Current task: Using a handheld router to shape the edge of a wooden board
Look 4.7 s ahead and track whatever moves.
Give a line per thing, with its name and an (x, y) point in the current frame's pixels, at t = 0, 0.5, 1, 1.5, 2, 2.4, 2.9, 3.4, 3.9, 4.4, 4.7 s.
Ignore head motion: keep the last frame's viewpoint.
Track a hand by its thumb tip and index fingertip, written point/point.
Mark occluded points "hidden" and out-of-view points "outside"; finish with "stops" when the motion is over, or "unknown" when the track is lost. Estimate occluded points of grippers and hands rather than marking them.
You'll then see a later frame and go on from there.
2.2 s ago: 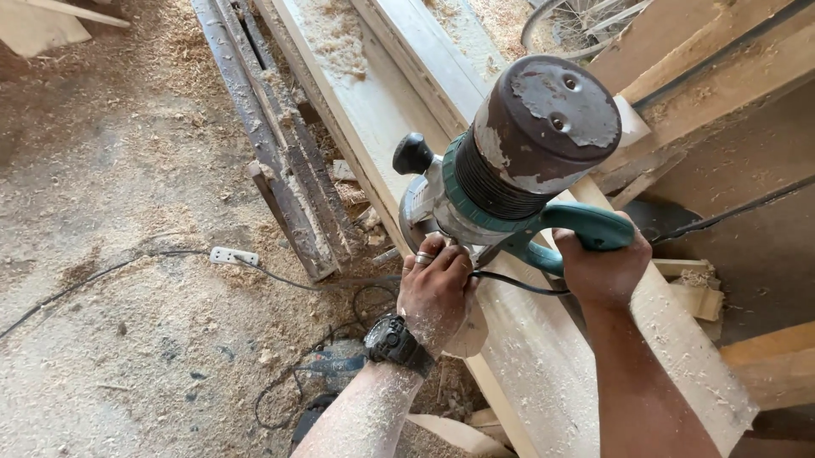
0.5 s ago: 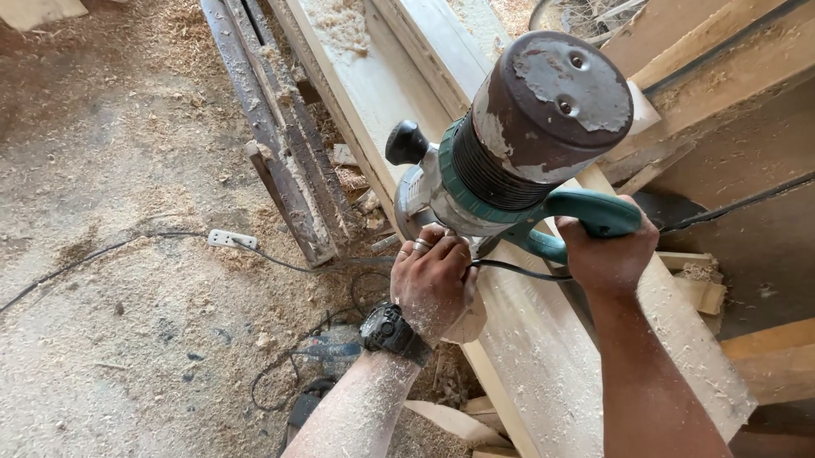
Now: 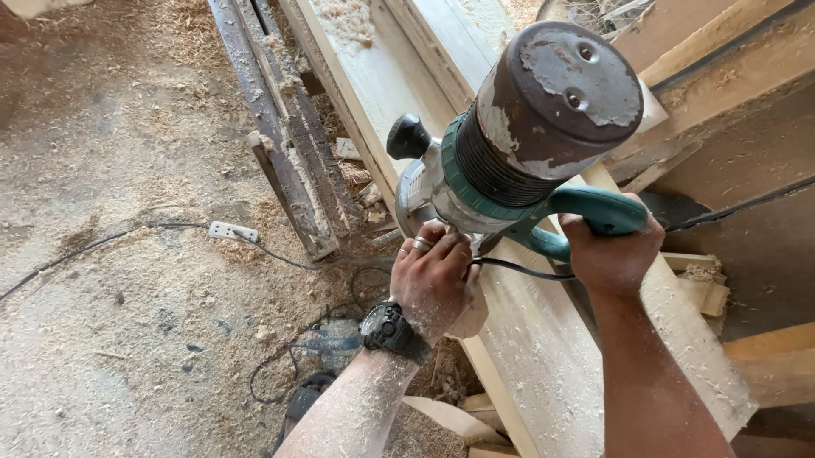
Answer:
left hand: (478, 259)/(468, 259) (474, 262)/(466, 261) (476, 256)/(466, 259) (470, 251)/(464, 262) (469, 260)/(463, 268) (478, 277)/(468, 255) (479, 277)/(471, 249) (477, 273)/(471, 250) (478, 263)/(466, 254) (476, 254)/(464, 249) (472, 249)/(466, 246)
right hand: (577, 208)/(596, 220) (576, 210)/(593, 219) (577, 207)/(593, 216) (574, 207)/(592, 215) (571, 212)/(592, 219) (577, 207)/(596, 207) (581, 202)/(600, 199) (580, 206)/(602, 209) stops

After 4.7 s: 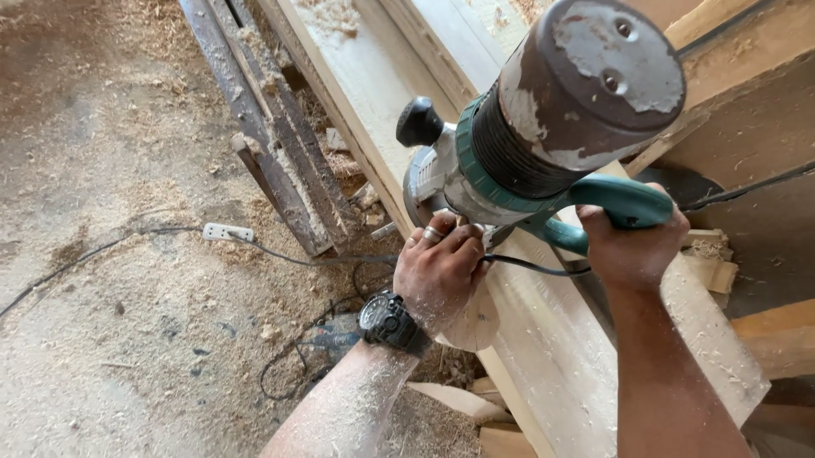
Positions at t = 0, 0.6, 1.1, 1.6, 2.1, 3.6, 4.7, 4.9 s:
green and brown handheld router: (532, 137) (532, 134) (533, 134) (530, 134) (531, 134) (542, 147) (680, 364) (695, 388)
left hand: (485, 253)/(478, 250) (484, 255)/(477, 247) (484, 253)/(476, 246) (481, 251)/(475, 245) (485, 248)/(476, 241) (441, 109)/(415, 86) (501, 211)/(483, 162) (501, 189)/(492, 151)

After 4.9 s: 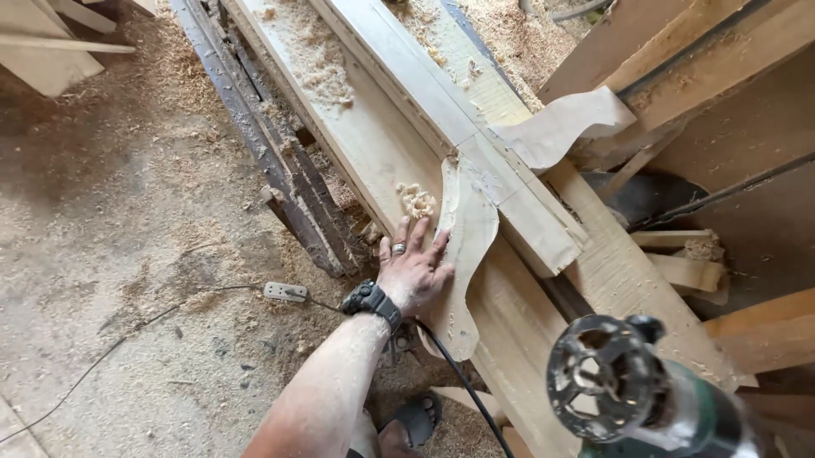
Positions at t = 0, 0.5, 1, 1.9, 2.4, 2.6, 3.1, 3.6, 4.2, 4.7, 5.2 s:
green and brown handheld router: (656, 399) (643, 398) (627, 402) (640, 411) (612, 392) (559, 358) (492, 248) (489, 237) (495, 220) (494, 215) (492, 215)
left hand: (454, 266)/(447, 230) (460, 304)/(454, 261) (478, 243)/(460, 198) (444, 381)/(438, 377) (461, 307)/(446, 307) (520, 278)/(494, 293) (436, 216)/(430, 233) (421, 212)/(429, 230) (416, 204)/(423, 225) (414, 196)/(419, 218) (413, 195)/(418, 217)
right hand: (662, 427)/(710, 424) (644, 428)/(682, 421) (618, 438)/(649, 428) (552, 385)/(570, 375) outside/(623, 435) (603, 446)/(620, 422) (540, 278)/(566, 283) (548, 259)/(566, 260) (548, 241)/(566, 242) (544, 244)/(564, 244) (541, 245)/(561, 248)

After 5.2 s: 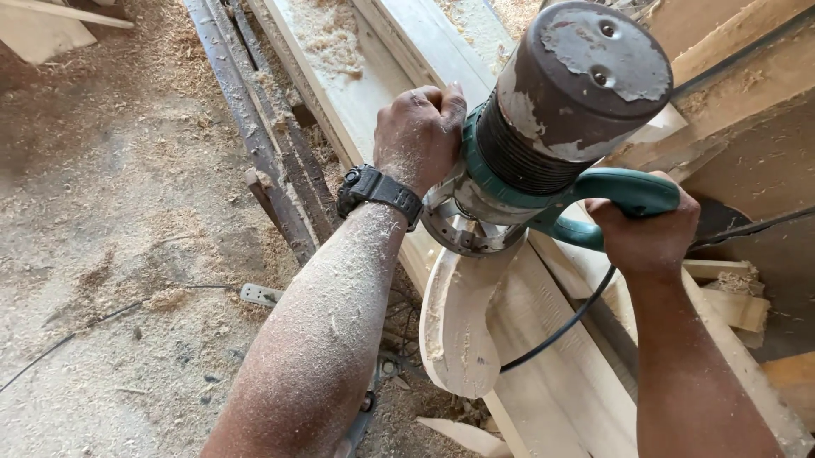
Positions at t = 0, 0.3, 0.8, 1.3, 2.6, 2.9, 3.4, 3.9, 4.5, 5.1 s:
green and brown handheld router: (541, 139) (538, 138) (539, 143) (531, 150) (547, 122) (549, 121) (544, 125) (539, 119) (547, 113) (546, 106)
left hand: (453, 86)/(453, 126) (450, 86)/(448, 128) (453, 90)/(447, 134) (446, 91)/(439, 135) (472, 58)/(472, 93) (469, 60)/(469, 99) (464, 65)/(460, 109) (461, 61)/(457, 103) (473, 52)/(466, 93) (472, 43)/(469, 86)
right hand: (591, 196)/(618, 199) (589, 198)/(616, 201) (589, 201)/(612, 197) (589, 203)/(614, 198) (588, 178)/(614, 173) (590, 176)/(613, 164) (587, 177)/(614, 175) (589, 178)/(613, 180) (583, 173)/(608, 175) (588, 171)/(611, 176)

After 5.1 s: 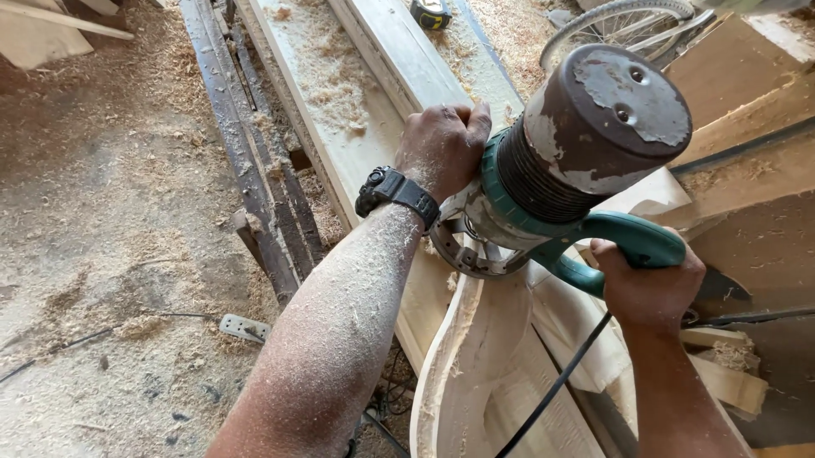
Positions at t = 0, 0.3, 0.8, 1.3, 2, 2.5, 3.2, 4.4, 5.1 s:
green and brown handheld router: (558, 172) (559, 174) (552, 168) (546, 177) (547, 181) (547, 198) (550, 232) stops
left hand: (485, 105)/(478, 147) (484, 107)/(474, 149) (485, 103)/(474, 148) (482, 111)/(476, 147) (478, 115)/(480, 138) (474, 127)/(475, 150) (476, 158)/(472, 198) (469, 166)/(468, 201) (468, 165)/(471, 197)
right hand: (598, 239)/(622, 246) (602, 239)/(624, 241) (597, 237)/(621, 239) (586, 242)/(623, 249) (593, 244)/(627, 258) (605, 260)/(628, 275) (600, 296)/(629, 294) stops

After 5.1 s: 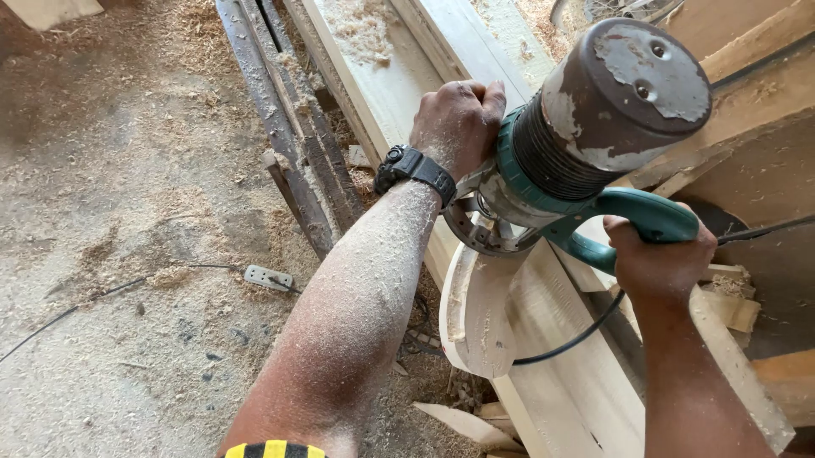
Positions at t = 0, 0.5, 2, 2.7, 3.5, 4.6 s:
right hand: (611, 214)/(637, 217) (613, 216)/(635, 223) (613, 223)/(637, 231) (615, 222)/(638, 235) (613, 220)/(637, 231) (612, 221)/(635, 227)

